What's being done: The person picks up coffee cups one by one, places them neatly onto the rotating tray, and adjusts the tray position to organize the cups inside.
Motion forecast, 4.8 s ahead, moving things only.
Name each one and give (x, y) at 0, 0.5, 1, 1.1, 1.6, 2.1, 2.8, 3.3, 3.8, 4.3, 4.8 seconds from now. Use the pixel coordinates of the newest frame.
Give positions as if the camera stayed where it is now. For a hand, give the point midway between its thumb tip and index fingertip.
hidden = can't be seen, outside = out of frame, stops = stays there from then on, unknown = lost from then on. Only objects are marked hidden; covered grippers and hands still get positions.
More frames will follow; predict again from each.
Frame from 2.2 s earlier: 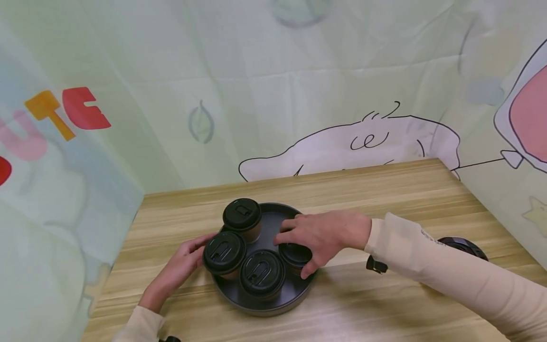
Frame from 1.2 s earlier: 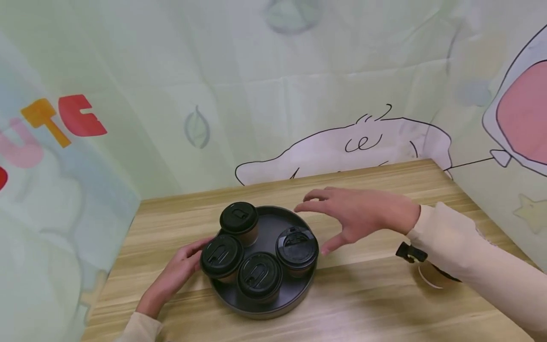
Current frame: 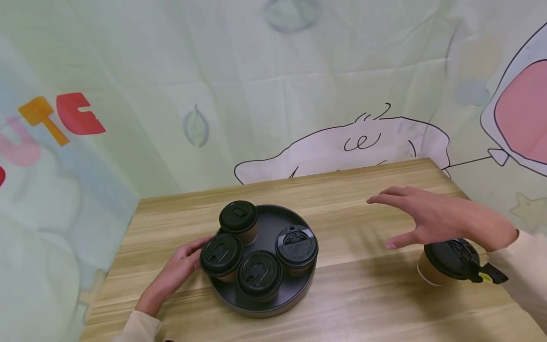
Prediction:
brown coffee cup with black lid: (297, 250) (297, 250) (297, 250) (297, 250) (297, 250) (297, 250) (295, 253) (293, 259) (290, 266) (284, 271) (283, 272)
brown coffee cup with black lid: (446, 260) (446, 260) (446, 260) (446, 260) (446, 261) (446, 261) (445, 260) (437, 255) (430, 253) (422, 249) (410, 241)
brown coffee cup with black lid: (239, 221) (239, 221) (239, 221) (239, 221) (239, 221) (239, 221) (243, 219) (248, 218) (254, 215) (262, 214) (261, 214)
brown coffee cup with black lid: (222, 257) (222, 257) (222, 257) (222, 257) (222, 257) (222, 257) (222, 254) (222, 248) (224, 241) (227, 235) (228, 233)
brown coffee cup with black lid: (259, 276) (259, 276) (259, 276) (259, 276) (259, 276) (259, 276) (255, 277) (251, 277) (244, 274) (238, 271) (237, 270)
left hand: (204, 238) (204, 238) (204, 245) (204, 247) (203, 255) (203, 255) (206, 250) (205, 243) (208, 236) (211, 231) (209, 230)
right hand: (363, 222) (396, 240) (413, 254) (415, 255) (419, 258) (420, 260) (419, 259) (413, 256) (406, 254) (400, 251) (389, 243)

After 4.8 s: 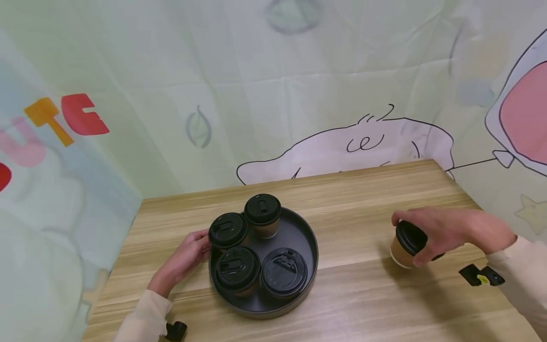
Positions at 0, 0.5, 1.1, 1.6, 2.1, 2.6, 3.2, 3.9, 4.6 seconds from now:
brown coffee cup with black lid: (414, 243) (395, 226) (354, 213) (326, 209) (304, 216) (294, 222) (291, 225) stops
right hand: (392, 245) (375, 228) (338, 217) (310, 213) (287, 214) (280, 221) (276, 226) (277, 228) (277, 231)

